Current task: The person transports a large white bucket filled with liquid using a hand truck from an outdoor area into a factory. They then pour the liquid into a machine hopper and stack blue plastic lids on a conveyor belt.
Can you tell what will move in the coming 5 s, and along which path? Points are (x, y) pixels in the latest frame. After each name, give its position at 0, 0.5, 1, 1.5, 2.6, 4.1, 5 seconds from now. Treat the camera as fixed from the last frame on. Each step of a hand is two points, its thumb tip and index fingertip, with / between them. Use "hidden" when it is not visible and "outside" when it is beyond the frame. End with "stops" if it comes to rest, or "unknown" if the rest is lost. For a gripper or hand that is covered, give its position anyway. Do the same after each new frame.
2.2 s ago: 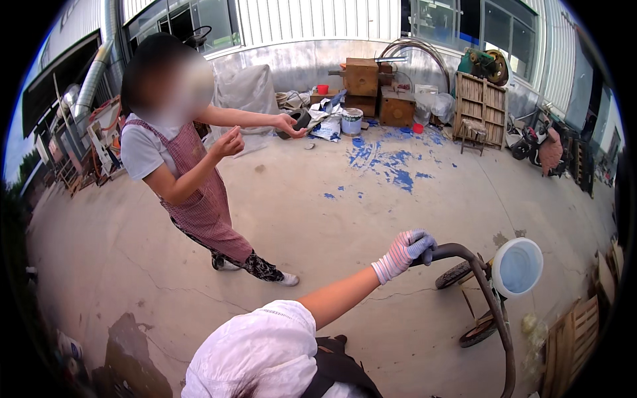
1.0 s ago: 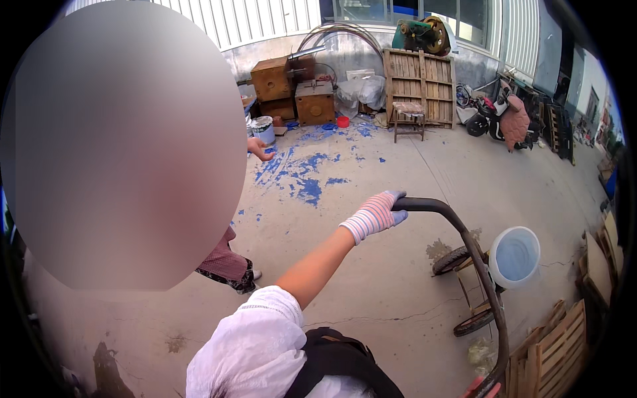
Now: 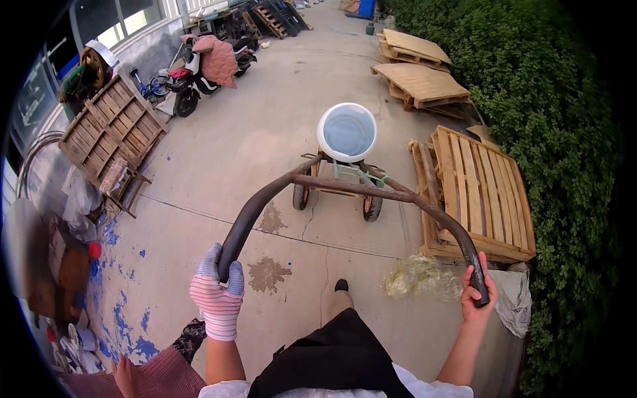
rusty metal hand truck: (350, 188) (367, 96) (358, 62) (355, 47) (341, 24) (336, 10) (335, 6)
large white plastic bucket: (347, 132) (363, 65) (354, 41) (350, 31) (336, 16) (337, 4) (335, 1)
left hand: (234, 265)/(218, 250) (290, 140)/(278, 130) (304, 84)/(297, 79) (325, 57)/(317, 55) (323, 28)/(318, 27) (313, 15)/(310, 14) (317, 9)/(315, 8)
right hand: (486, 278)/(484, 255) (468, 157)/(461, 149) (436, 102)/(433, 100) (422, 75)/(418, 76) (382, 37)/(380, 38) (357, 17)/(357, 17) (353, 11)/(353, 12)

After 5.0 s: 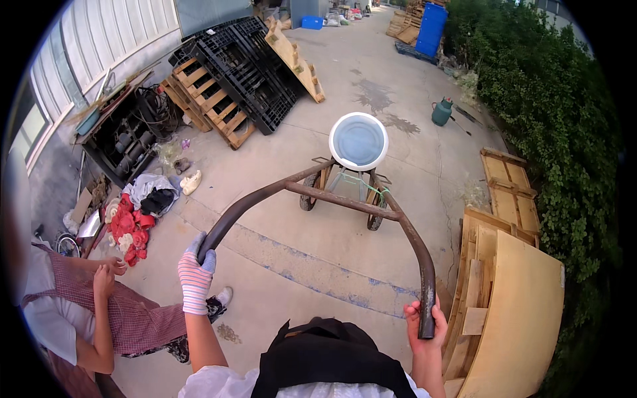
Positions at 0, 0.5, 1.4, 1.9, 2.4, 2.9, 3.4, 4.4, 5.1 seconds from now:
rusty metal hand truck: (342, 201) (374, 116) (383, 60) (387, 51) (381, 42) (378, 36) (376, 34) (359, 24) (341, 20)
large white plastic bucket: (358, 141) (387, 83) (384, 43) (389, 38) (382, 31) (378, 27) (373, 24) (355, 18) (336, 14)
left hand: (210, 253)/(203, 236) (262, 151)/(257, 140) (333, 73)/(328, 68) (341, 60)/(336, 57) (346, 48)/(343, 46) (350, 43)/(346, 41) (359, 42)/(355, 41) (351, 30)/(348, 29) (338, 24)/(335, 23)
right hand: (436, 307)/(434, 288) (435, 181)/(431, 173) (432, 93)/(428, 92) (420, 71)/(417, 71) (408, 56)/(407, 57) (400, 47)/(400, 49) (398, 42)/(398, 44) (378, 30)/(377, 31) (360, 25)/(359, 26)

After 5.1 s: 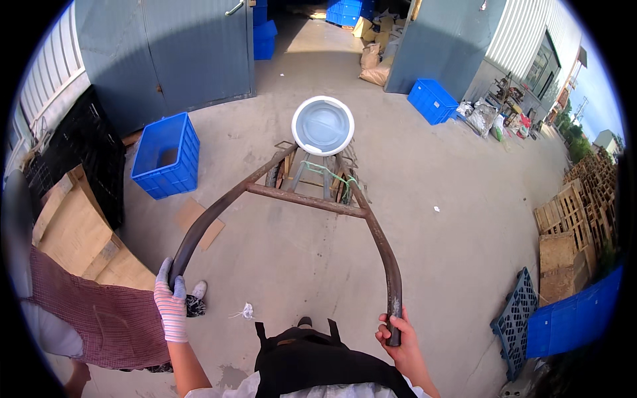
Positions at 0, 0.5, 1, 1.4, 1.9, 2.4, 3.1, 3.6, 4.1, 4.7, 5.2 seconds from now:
rusty metal hand truck: (309, 201) (335, 111) (342, 68) (341, 49) (338, 40) (335, 33) (331, 22) (325, 18) (318, 16) (311, 13) (307, 12)
large white plastic bucket: (322, 126) (342, 65) (344, 40) (341, 27) (339, 22) (333, 18) (328, 11) (321, 9) (316, 9) (309, 7) (306, 6)
left hand: (177, 280)/(170, 262) (237, 168)/(230, 154) (278, 96)/(272, 88) (294, 66)/(289, 61) (297, 57)/(293, 55) (309, 47)/(305, 45) (315, 29)/(311, 28) (312, 23)/(309, 22) (303, 21)/(301, 21) (292, 18)/(292, 18) (290, 17)/(289, 16)
right hand: (394, 318)/(398, 304) (412, 195)/(410, 190) (406, 117)/(404, 118) (391, 82)/(390, 84) (373, 58)/(373, 61) (369, 49)/(369, 51) (360, 34)/(360, 35) (351, 26)/(351, 27) (340, 21)/(339, 22) (328, 15)/(326, 17) (322, 15)/(320, 16)

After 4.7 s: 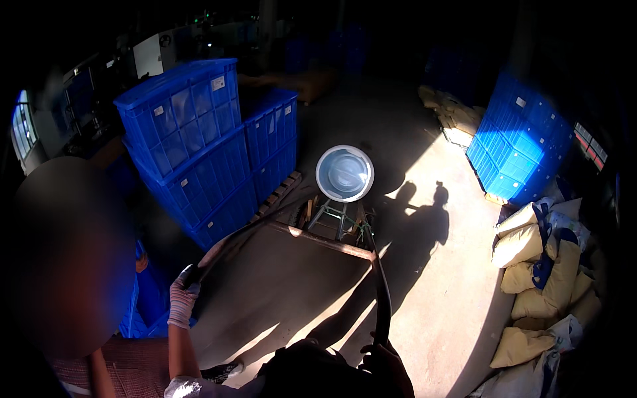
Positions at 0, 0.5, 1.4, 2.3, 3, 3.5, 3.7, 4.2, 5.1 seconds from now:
rusty metal hand truck: (324, 241) (357, 160) (367, 108) (375, 88) (372, 79) (373, 71) (373, 68) (370, 63) (372, 59)
large white plastic bucket: (344, 173) (370, 121) (374, 85) (377, 71) (372, 65) (374, 60) (373, 58) (369, 54) (366, 50)
left hand: (187, 272)/(191, 262) (251, 191)/(250, 184) (302, 123)/(302, 122) (330, 96)/(330, 96) (347, 86)/(346, 85) (348, 77)/(347, 77) (349, 74)/(349, 74) (352, 69)/(351, 67) (370, 63)/(366, 62)
right hand: (381, 344)/(374, 335) (406, 225)/(398, 221) (398, 135)/(394, 138) (401, 108)/(398, 110) (404, 99)/(400, 102) (396, 86)/(395, 87) (395, 81)/(395, 82) (392, 74)/(392, 77) (395, 68)/(394, 69)

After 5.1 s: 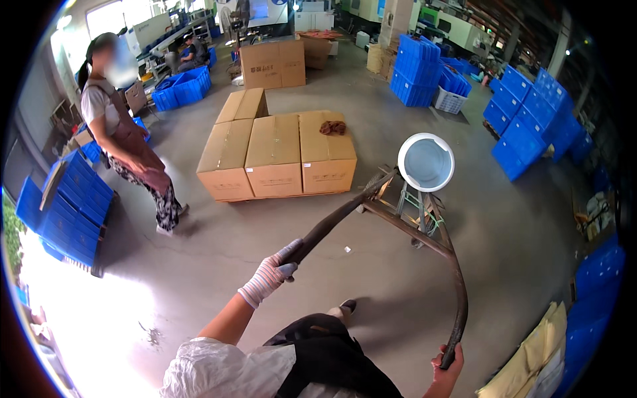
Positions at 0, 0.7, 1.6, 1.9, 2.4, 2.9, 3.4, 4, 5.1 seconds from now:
rusty metal hand truck: (407, 229) (450, 165) (441, 101) (430, 84) (418, 63) (411, 38) (383, 39) (368, 39) (376, 50)
large white plastic bucket: (426, 162) (446, 111) (432, 67) (422, 57) (412, 44) (397, 32) (369, 33) (351, 32) (354, 58)
left hand: (295, 268)/(300, 245) (435, 181)/(440, 190) (443, 103)/(446, 109) (432, 77)/(435, 83) (418, 53)/(419, 58) (407, 33)/(407, 36) (381, 31)/(380, 31) (321, 66)/(320, 70) (309, 55)/(308, 57)
right hand: (459, 345)/(452, 341) (534, 233)/(532, 230) (508, 128)/(507, 129) (493, 103)/(493, 104) (470, 74)/(469, 75) (399, 45)/(402, 40) (385, 29)/(387, 28) (371, 22)/(373, 21) (350, 59)/(352, 58)

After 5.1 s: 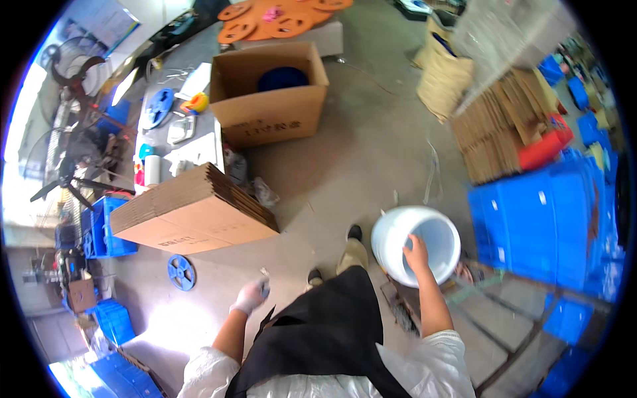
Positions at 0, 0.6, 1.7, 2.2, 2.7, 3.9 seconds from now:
large white plastic bucket: (415, 246) (413, 239) (412, 67) (393, 8) outside outside
left hand: (267, 287)/(266, 282) (259, 310)/(256, 309) (262, 152)/(262, 155) (319, 116)/(320, 124) (333, 63)/(333, 71) (344, 1)/(343, 3)
right hand: (403, 248)/(409, 235) (410, 236)/(405, 233) (441, 53)/(447, 49) outside outside outside

